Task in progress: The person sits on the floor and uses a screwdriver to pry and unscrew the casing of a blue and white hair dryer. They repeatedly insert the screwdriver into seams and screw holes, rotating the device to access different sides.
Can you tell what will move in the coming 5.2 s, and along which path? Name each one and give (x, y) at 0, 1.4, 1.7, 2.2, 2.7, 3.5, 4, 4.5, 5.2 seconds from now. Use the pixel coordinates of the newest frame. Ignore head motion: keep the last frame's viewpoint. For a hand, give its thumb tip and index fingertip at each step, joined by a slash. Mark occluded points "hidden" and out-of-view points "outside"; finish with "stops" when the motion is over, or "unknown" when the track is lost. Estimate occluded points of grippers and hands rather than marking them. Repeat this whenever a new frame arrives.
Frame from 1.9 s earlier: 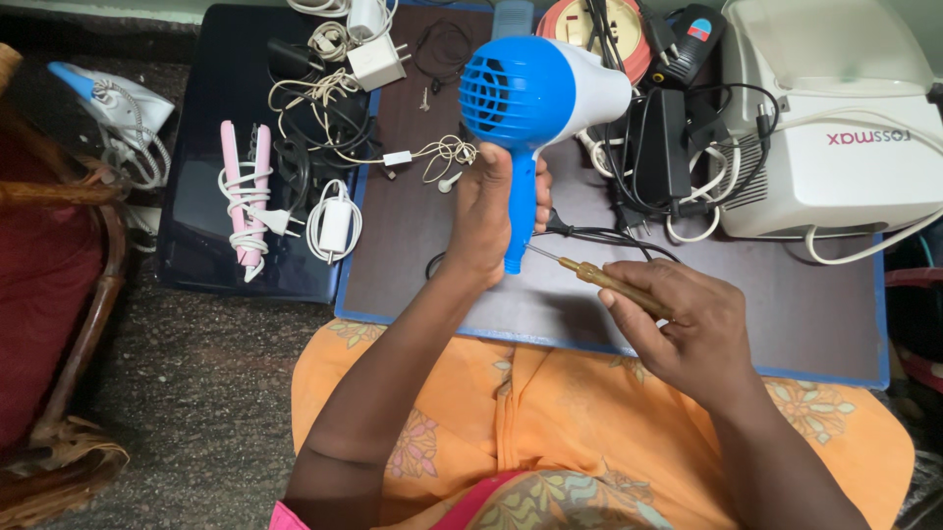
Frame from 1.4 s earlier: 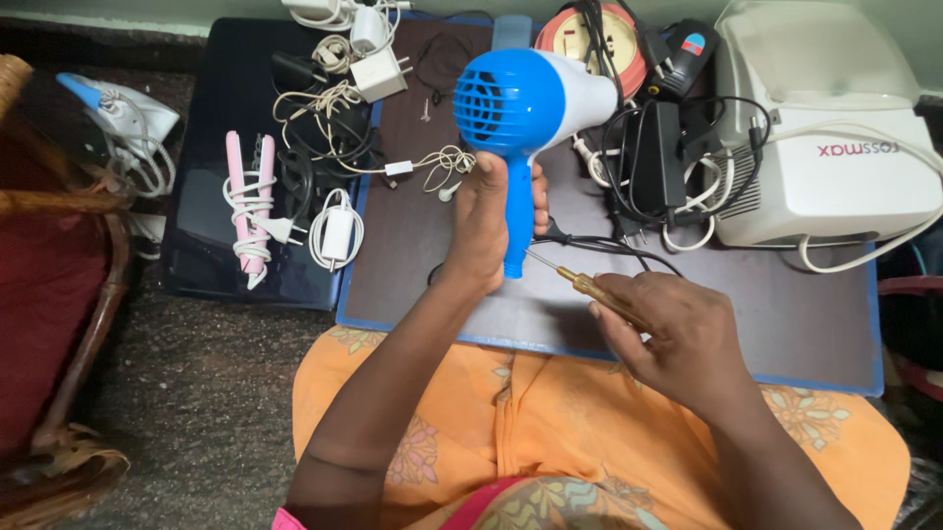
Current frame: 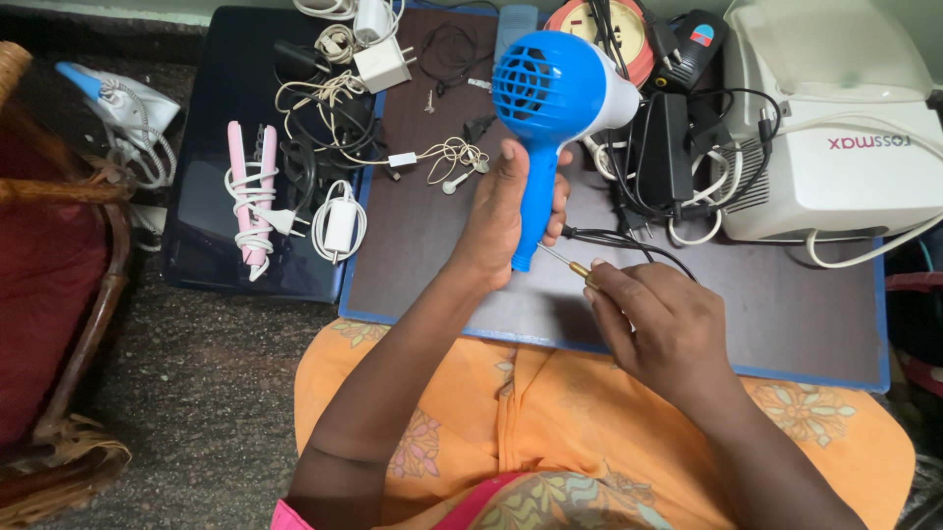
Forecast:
blue and white hair dryer: (553, 118) (522, 100) (523, 99) (548, 114) (588, 142) (610, 157) (599, 146) (609, 151) (612, 153)
screwdriver with amber handle: (597, 281) (609, 276) (610, 275) (628, 261) (640, 246) (645, 247) (634, 251) (650, 239) (646, 251)
left hand: (504, 146)/(566, 159) (466, 129)/(541, 142) (463, 128)/(544, 143) (492, 138)/(565, 164) (541, 160)/(584, 191) (574, 179)/(597, 191) (564, 172)/(586, 187) (572, 175)/(592, 196) (573, 182)/(589, 204)
right hand: (592, 292)/(597, 268) (616, 293)/(617, 266) (621, 290)/(623, 266) (631, 278)/(643, 256) (647, 262)/(655, 237) (660, 250)/(660, 234) (638, 279)/(643, 237) (689, 241)/(687, 223) (659, 276)/(662, 248)

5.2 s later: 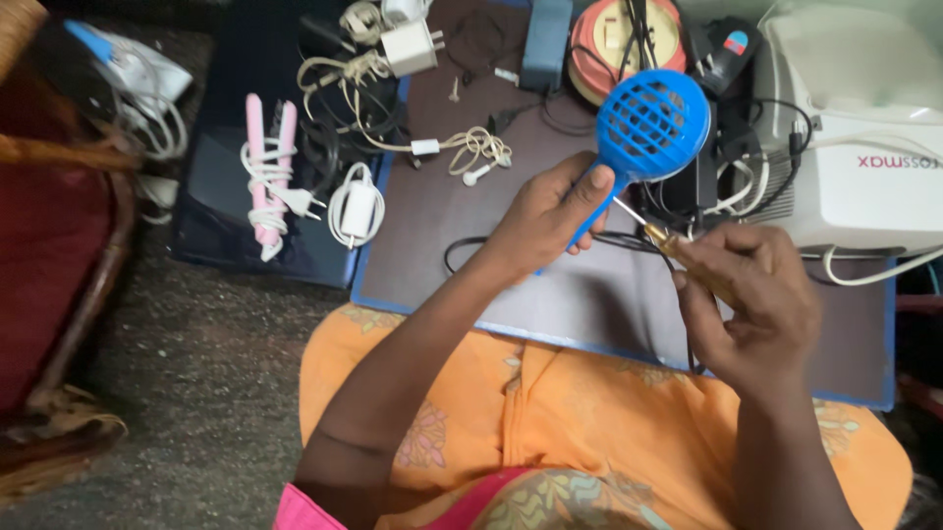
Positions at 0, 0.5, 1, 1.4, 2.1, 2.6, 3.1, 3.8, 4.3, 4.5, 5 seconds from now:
blue and white hair dryer: (642, 146) (646, 137) (639, 140) (637, 142) (633, 141) (636, 140) (640, 148) (632, 149) (638, 156) (617, 140) (599, 128)
screwdriver with amber handle: (672, 247) (690, 224) (695, 226) (687, 231) (688, 231) (686, 229) (675, 237) (659, 246) (658, 249) (670, 247) (666, 245)
left hand: (603, 173)/(613, 197) (603, 168)/(615, 186) (600, 165)/(611, 189) (603, 168)/(613, 189) (597, 164)/(608, 187) (598, 164)/(610, 188) (605, 174)/(611, 192) (604, 173)/(607, 193) (605, 175)/(619, 196) (571, 155)/(610, 185) (542, 139)/(598, 179)
right hand: (683, 273)/(690, 244) (716, 252)/(739, 237) (744, 241)/(757, 236) (750, 242)/(732, 249) (710, 248)/(730, 239) (719, 250)/(734, 230) (679, 249)/(696, 230) (670, 242)/(663, 247) (651, 257)/(661, 234) (672, 255)/(669, 233) (666, 261)/(679, 233)

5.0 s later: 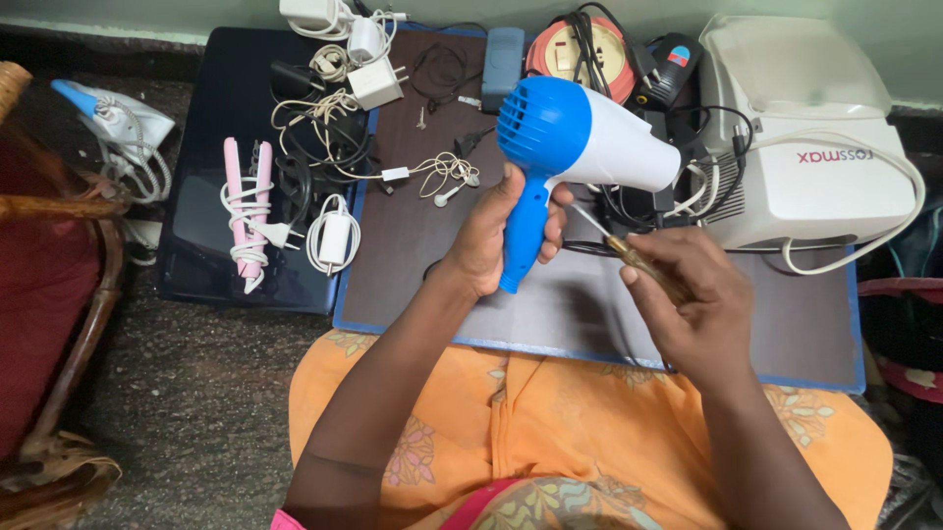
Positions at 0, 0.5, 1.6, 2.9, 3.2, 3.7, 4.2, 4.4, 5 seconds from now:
blue and white hair dryer: (557, 152) (575, 166) (585, 180) (578, 168) (579, 170) (583, 173) (589, 180) stops
screwdriver with amber handle: (629, 256) (620, 262) (616, 264) (605, 255) (609, 255) (611, 258) (615, 259) (618, 263) (610, 264)
left hand: (504, 165)/(561, 198) (526, 177)/(571, 209) (558, 199)/(571, 217) (549, 184)/(562, 206) (550, 187)/(567, 204) (553, 192)/(567, 209) (566, 201)/(565, 217) stops
right hand: (631, 271)/(639, 244) (616, 270)/(625, 250) (614, 273)/(624, 262) (598, 271)/(609, 242) (606, 262)/(617, 240) (600, 276)/(621, 254) (617, 269)/(622, 245) (624, 261)/(617, 251) (597, 268)/(610, 254)

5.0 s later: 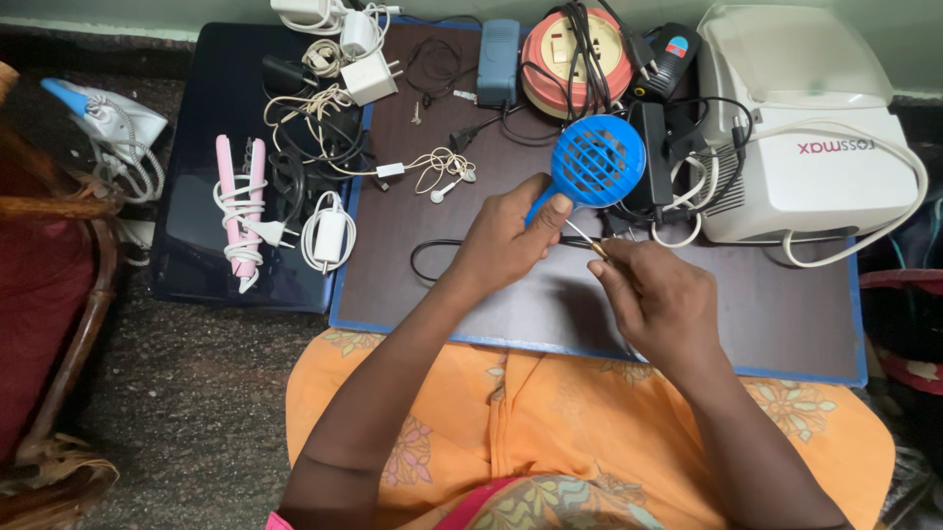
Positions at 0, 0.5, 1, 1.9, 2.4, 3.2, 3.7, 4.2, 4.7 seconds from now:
blue and white hair dryer: (589, 175) (583, 169) (585, 169) (585, 173) (590, 174) (591, 174) (576, 165) (565, 153) (551, 120)
screwdriver with amber handle: (609, 259) (599, 258) (610, 251) (615, 254) (626, 252) (624, 250) (610, 254) (627, 246) (637, 240)
left hand: (566, 199)/(562, 211) (561, 193)/(557, 207) (560, 190)/(562, 204) (564, 195)/(561, 211) (567, 196)/(564, 216) (569, 200)/(565, 209) (548, 180)/(567, 208) (518, 164)/(562, 201) (520, 171)/(548, 163)
right hand: (595, 263)/(608, 249) (590, 266)/(591, 244) (608, 250)/(608, 236) (626, 240)/(619, 237) (626, 260)/(627, 248) (642, 248)/(635, 241) (605, 278)/(602, 237) (629, 260)/(631, 231) (637, 253)/(646, 223)

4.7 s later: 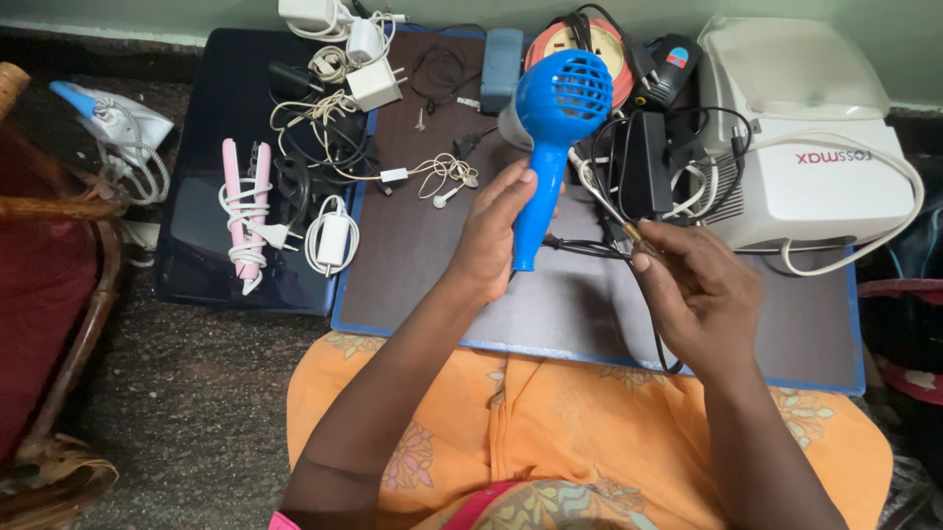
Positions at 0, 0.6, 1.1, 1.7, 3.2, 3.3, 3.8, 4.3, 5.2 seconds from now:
blue and white hair dryer: (557, 124) (568, 112) (522, 104) (525, 105) (573, 133) (572, 132) (574, 137) (560, 128) (544, 115)
screwdriver with amber handle: (641, 243) (647, 238) (615, 256) (599, 266) (578, 279) (577, 280) (573, 281) (569, 280) (600, 283)
left hand: (525, 173)/(552, 166) (554, 188)/(556, 145) (498, 148)/(533, 137) (492, 147)/(535, 137) (544, 183)/(562, 171) (544, 179)/(562, 172) (544, 182)/(561, 179) (537, 175)/(552, 176) (500, 153)/(553, 151)
right hand: (641, 256)/(650, 227) (647, 248)/(654, 223) (617, 271)/(619, 243) (603, 277)/(604, 252) (575, 279)/(568, 271) (573, 284)/(574, 269) (565, 292)/(559, 267) (564, 282)/(554, 270) (613, 300)/(609, 278)

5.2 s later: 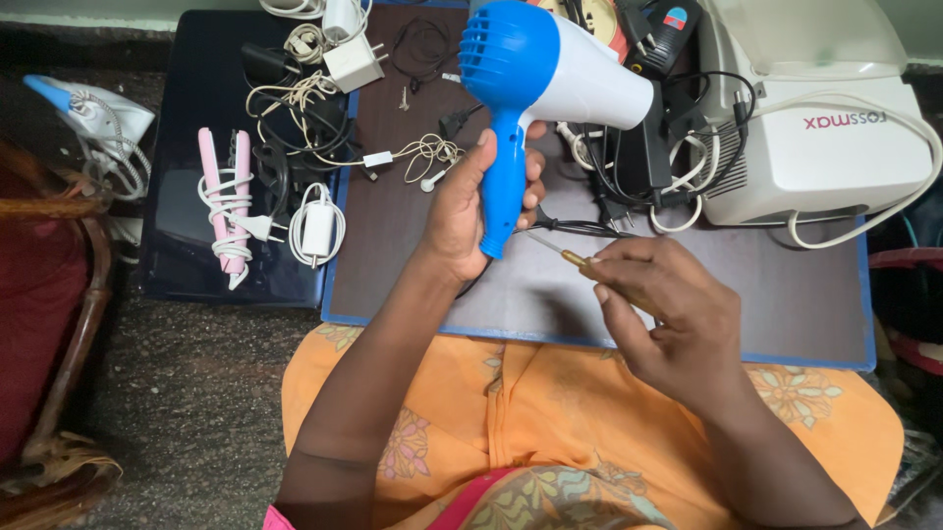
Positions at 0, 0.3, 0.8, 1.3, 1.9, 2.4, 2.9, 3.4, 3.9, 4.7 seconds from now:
blue and white hair dryer: (528, 91) (540, 95) (549, 107) (560, 115) (554, 118) (536, 105) (533, 100) (577, 126) (587, 138) (587, 141)
screwdriver with amber handle: (589, 269) (580, 271) (575, 274) (580, 270) (567, 267) (570, 261) (659, 210) (625, 221) (622, 226) (623, 238)
left hand: (482, 135)/(539, 130) (496, 140)/(545, 134) (514, 151)/(547, 149) (523, 157)/(547, 165) (528, 162)/(543, 164) (515, 150)/(534, 151) (494, 137)/(542, 143) (530, 159)/(568, 168) (549, 176)/(566, 186) (549, 177)/(565, 187)
right hand: (604, 286)/(598, 264) (588, 286)/(582, 265) (570, 293)/(570, 275) (574, 276)/(577, 258) (560, 274)/(562, 266) (563, 262)/(564, 254) (673, 232)/(680, 204) (635, 237)/(639, 214) (635, 238)/(627, 219) (622, 250)/(635, 217)

